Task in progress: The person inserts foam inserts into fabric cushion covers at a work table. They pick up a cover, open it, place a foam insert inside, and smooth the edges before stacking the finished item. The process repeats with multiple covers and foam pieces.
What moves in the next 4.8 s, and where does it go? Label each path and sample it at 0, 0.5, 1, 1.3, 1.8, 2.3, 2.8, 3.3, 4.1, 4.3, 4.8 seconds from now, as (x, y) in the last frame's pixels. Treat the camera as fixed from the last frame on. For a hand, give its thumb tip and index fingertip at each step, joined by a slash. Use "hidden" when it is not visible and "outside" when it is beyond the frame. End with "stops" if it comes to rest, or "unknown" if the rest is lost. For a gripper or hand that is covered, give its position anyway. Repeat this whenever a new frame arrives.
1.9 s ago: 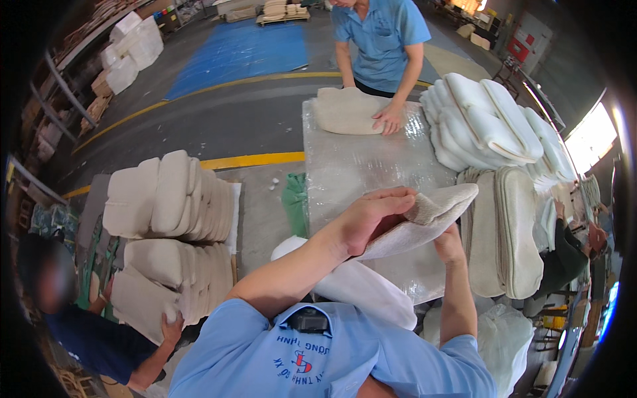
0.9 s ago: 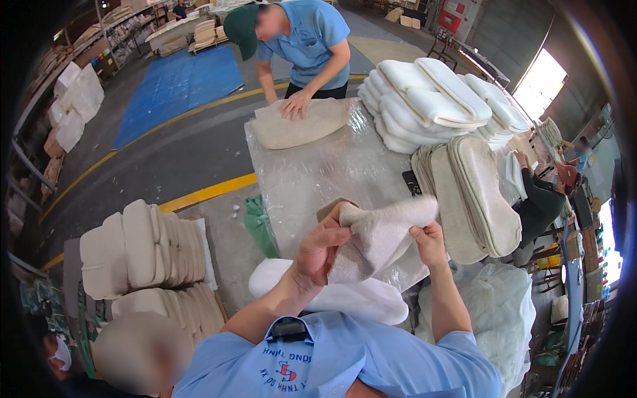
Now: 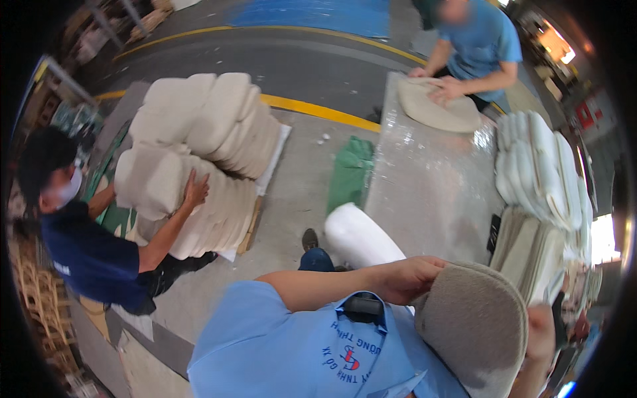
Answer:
beige fabric cushion cover: (474, 323) (432, 277) (430, 289) (433, 283) (431, 282) (426, 276) (429, 288) (389, 262) (381, 251) stops
left hand: (457, 275)/(470, 280) (383, 240)/(392, 246) (385, 246)/(388, 245) (384, 248)/(388, 243) (376, 248)/(389, 243) (368, 256)/(390, 250) (370, 268)/(389, 264) (331, 244)/(343, 237) (337, 217)/(338, 219) (341, 213)/(343, 215) (335, 213)/(351, 206)
right hand: (508, 329)/(512, 332) (393, 280)/(399, 284) (386, 275)/(390, 279) (382, 273)/(386, 275) (380, 270)/(383, 273) (378, 266)/(379, 267) (379, 262)/(379, 263) (360, 254)/(359, 254) (346, 203)/(340, 207) (356, 200)/(349, 203) (364, 196)/(364, 192)

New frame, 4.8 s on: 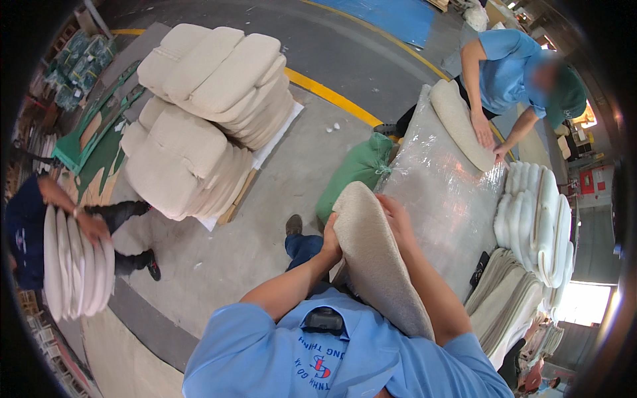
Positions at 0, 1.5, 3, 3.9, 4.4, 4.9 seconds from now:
beige fabric cushion cover: (378, 259) (387, 283) (402, 311) (397, 305) stops
left hand: (335, 210)/(352, 207) (347, 211)/(353, 214) (426, 329)/(417, 329) (405, 334)/(411, 332) (401, 324)/(394, 309) (398, 319)/(400, 308)
right hand: (375, 203)/(374, 198) (390, 357)/(402, 351) (397, 323)/(410, 319) (377, 320)/(400, 307) (376, 323)/(376, 331) (373, 332)/(384, 330)

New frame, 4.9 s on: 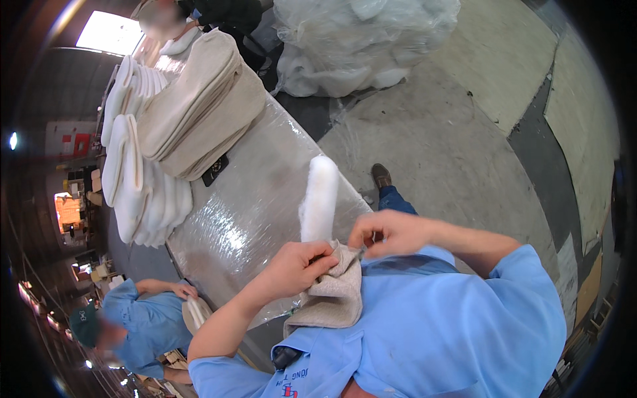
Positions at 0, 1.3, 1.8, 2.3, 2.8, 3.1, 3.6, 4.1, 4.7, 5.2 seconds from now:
beige fabric cushion cover: (331, 294) (319, 273) (315, 249) (309, 244) (308, 235) (309, 227) (324, 233) (352, 231) (353, 244) (355, 235)
white foam insert: (318, 207) (318, 207) (321, 169) (328, 166) (330, 167) (331, 167) (342, 170) (343, 171) (343, 235) (348, 235)
left hand: (336, 262)/(330, 268) (332, 232)/(314, 229) (326, 196)/(317, 187) (330, 181)/(325, 186) (334, 173)/(334, 184) (327, 164)/(328, 177) (340, 170)/(344, 183) (352, 168)/(356, 182) (327, 187)/(331, 202) (318, 207)/(322, 215)
right hand: (368, 250)/(354, 246) (342, 232)/(343, 233) (333, 199)/(337, 195) (335, 184)/(332, 184) (343, 172)/(339, 183) (336, 170)/(332, 181) (355, 167)/(351, 177) (358, 160)/(353, 178) (356, 158)/(346, 179) (352, 154)/(339, 175)

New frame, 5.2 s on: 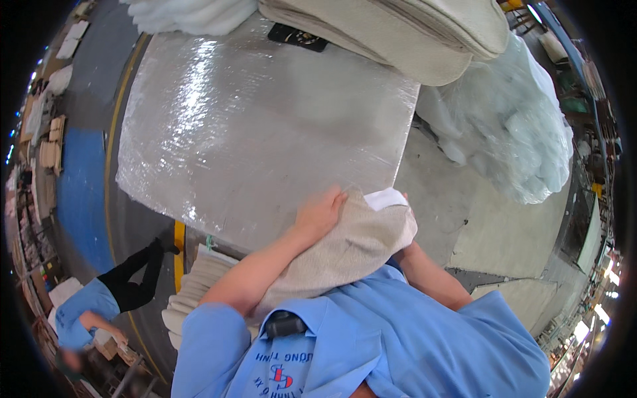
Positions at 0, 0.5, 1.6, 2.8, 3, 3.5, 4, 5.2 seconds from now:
beige fabric cushion cover: (340, 247) (333, 251) (327, 241) (332, 217) (342, 212) (355, 220) (383, 236) (398, 245)
white foam insert: (340, 247) (331, 252) (315, 250) (333, 221) (345, 214) (369, 212) (394, 219) (403, 233)
left hand: (344, 196)/(334, 202) (322, 214)/(314, 216) (310, 266)/(308, 259) (360, 194)/(363, 191) (358, 180)/(359, 175) (372, 173)/(371, 184) (392, 168)/(382, 182) (416, 192)/(409, 193)
right hand: (405, 193)/(379, 190) (393, 203)/(379, 193) (298, 229)/(300, 213) (355, 206)/(352, 197) (398, 200)/(393, 198) (412, 193)/(397, 188) (398, 205)/(383, 205) (422, 194)/(414, 192)

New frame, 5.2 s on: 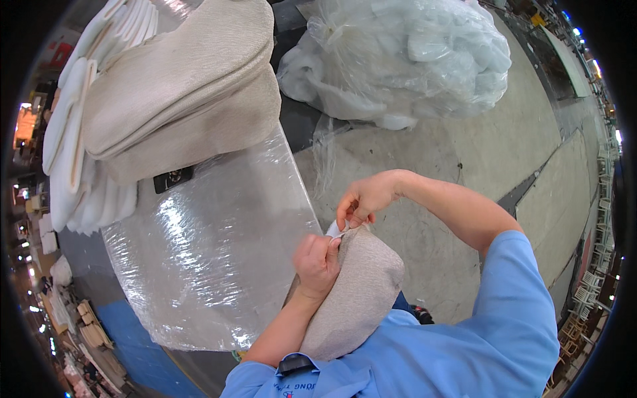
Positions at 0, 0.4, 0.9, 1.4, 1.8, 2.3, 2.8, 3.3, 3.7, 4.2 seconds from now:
beige fabric cushion cover: (353, 294) (342, 313) (358, 307) (366, 302) (374, 304) (376, 304) (373, 310) (342, 308) (322, 296) (333, 299)
white foam insert: (343, 287) (337, 309) (351, 304) (354, 303) (359, 306) (362, 304) (358, 309) hidden hidden hidden
left hand: (336, 238)/(332, 243) (324, 255)/(321, 262) (347, 248)/(342, 248) (348, 241)/(342, 251) (367, 236)/(357, 245) (373, 238)/(362, 248) (367, 243)/(358, 253) (356, 246)/(344, 251) (346, 241)/(337, 251) (356, 239)/(343, 247)
right hand: (350, 228)/(344, 230) (343, 246)/(340, 244) (359, 244)/(361, 242) (358, 239)/(360, 243) (378, 235)/(380, 239) (376, 239)/(380, 242) (365, 253)/(363, 257) (347, 253)/(346, 257) (372, 250)/(361, 257) (376, 257)/(362, 263)

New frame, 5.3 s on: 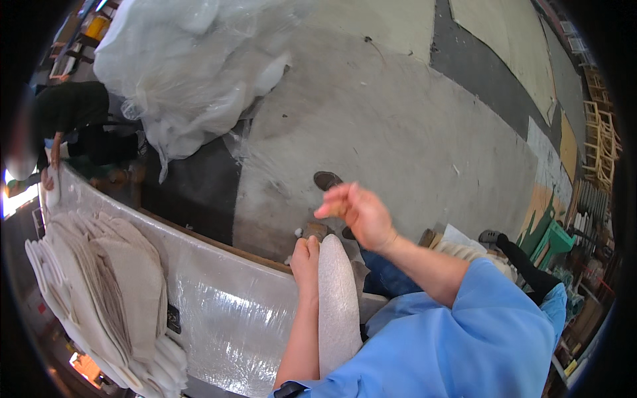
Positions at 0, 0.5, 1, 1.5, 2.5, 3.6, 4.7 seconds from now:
beige fabric cushion cover: (338, 303) (342, 310) (340, 306) (340, 307) (327, 354) (324, 346) (343, 310)
white foam insert: hidden hidden hidden hidden (328, 347) (317, 337) (338, 300)
left hand: (313, 236)/(313, 249) (312, 234)/(315, 245) (304, 234)/(305, 246) (303, 270)/(298, 276) (320, 363)/(325, 360) (295, 335)/(298, 323) (287, 287)/(295, 291)
right hand: (353, 184)/(324, 199) (335, 229)/(315, 256) (322, 206)/(318, 223) (316, 205)/(315, 214) (356, 330)/(320, 342) (318, 312)/(313, 313) (321, 241)/(321, 256)

